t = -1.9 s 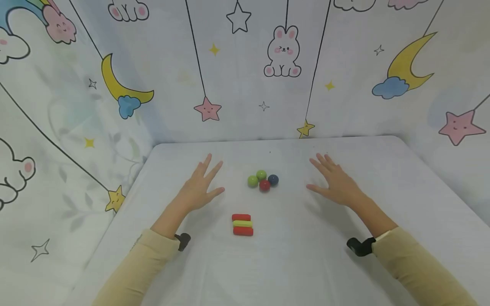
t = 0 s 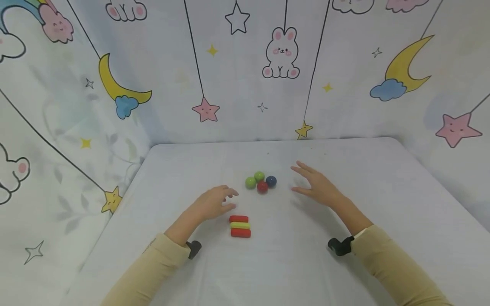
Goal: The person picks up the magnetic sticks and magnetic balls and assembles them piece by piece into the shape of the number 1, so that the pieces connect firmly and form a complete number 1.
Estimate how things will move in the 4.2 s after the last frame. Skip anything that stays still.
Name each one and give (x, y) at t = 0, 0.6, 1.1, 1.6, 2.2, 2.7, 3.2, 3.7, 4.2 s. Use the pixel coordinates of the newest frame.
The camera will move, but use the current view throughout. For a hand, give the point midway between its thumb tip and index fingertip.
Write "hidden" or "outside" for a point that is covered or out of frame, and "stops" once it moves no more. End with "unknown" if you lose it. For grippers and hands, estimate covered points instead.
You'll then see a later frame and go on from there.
left hand: (237, 203) (240, 210) (239, 215) (241, 217) stops
right hand: (294, 179) (288, 179) (283, 178) (278, 179) (274, 181) stops

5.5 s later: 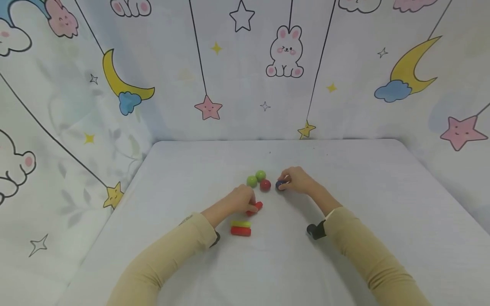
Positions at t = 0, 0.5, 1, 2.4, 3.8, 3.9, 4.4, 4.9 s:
red magnetic stick: (255, 208) (256, 210) (263, 213) (276, 215) (278, 214) (279, 214) (282, 208) (284, 203)
blue magnetic ball: (281, 184) (281, 188) (280, 192) (278, 198) (278, 199) (279, 198) (282, 194) (285, 189)
left hand: (257, 210) (258, 211) (263, 213) (277, 216) stops
right hand: (281, 186) (282, 189) (282, 192) (280, 198) (281, 198) (281, 198) (285, 194) (288, 189)

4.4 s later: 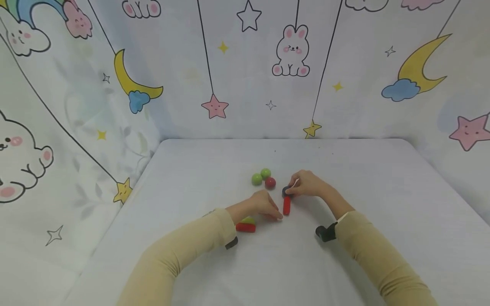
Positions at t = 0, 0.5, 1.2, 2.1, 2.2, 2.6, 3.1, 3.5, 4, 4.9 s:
red magnetic stick: (287, 206) (289, 201) (289, 197) (290, 196) stops
blue magnetic ball: (287, 192) (290, 188) (290, 184) (291, 183) stops
red magnetic ball: (270, 183) (270, 183) (270, 183) (272, 182) (272, 182) (271, 183) (272, 184) (272, 186) (271, 190) (273, 198)
left hand: (281, 215) (281, 213) (274, 190) (275, 183) (274, 184) (273, 185) (274, 184) (275, 187) (274, 189) (276, 199)
right hand: (289, 192) (293, 187) (293, 184) (294, 182) stops

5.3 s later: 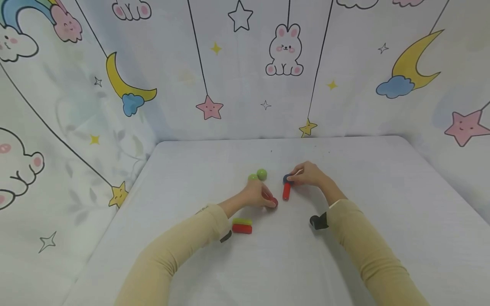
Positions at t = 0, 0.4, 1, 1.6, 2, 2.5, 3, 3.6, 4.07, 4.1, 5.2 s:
red magnetic ball: (273, 202) (277, 205) (282, 207) (284, 204) (285, 202) (285, 203) (286, 202) (286, 199) (287, 197) stops
left hand: (275, 204) (280, 206) (283, 206) (286, 204) (287, 202) (287, 202) (288, 202) (288, 198) (289, 197) stops

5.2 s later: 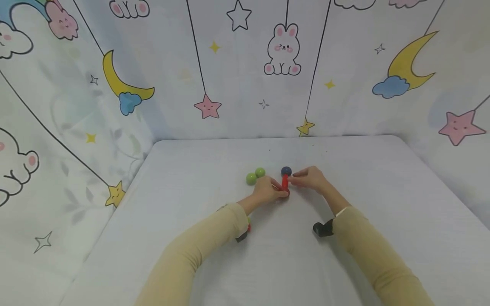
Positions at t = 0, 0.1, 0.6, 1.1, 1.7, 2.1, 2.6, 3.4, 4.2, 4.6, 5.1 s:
left hand: (287, 193) (286, 192) (287, 192) (287, 193) (286, 193) (283, 191) (265, 197) (248, 217) (245, 222) (248, 218) (254, 216)
right hand: (294, 178) (294, 179) (292, 187) (290, 191) (288, 191) (288, 191) (288, 189) (289, 186) stops

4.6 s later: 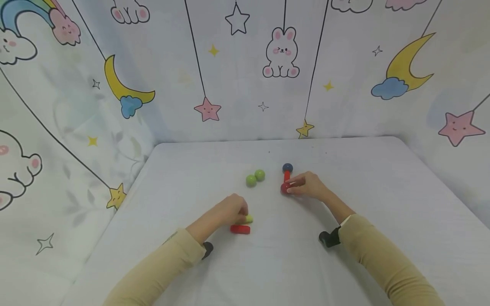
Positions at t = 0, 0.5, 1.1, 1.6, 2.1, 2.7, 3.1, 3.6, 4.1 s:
yellow magnetic stick: (245, 219) (250, 216) (258, 214) (262, 211) (268, 209) (275, 207) (278, 207) (283, 204) (284, 203)
left hand: (248, 219) (253, 217) (261, 212) (266, 210) (272, 209) (277, 206) (281, 206) (284, 203) (285, 201)

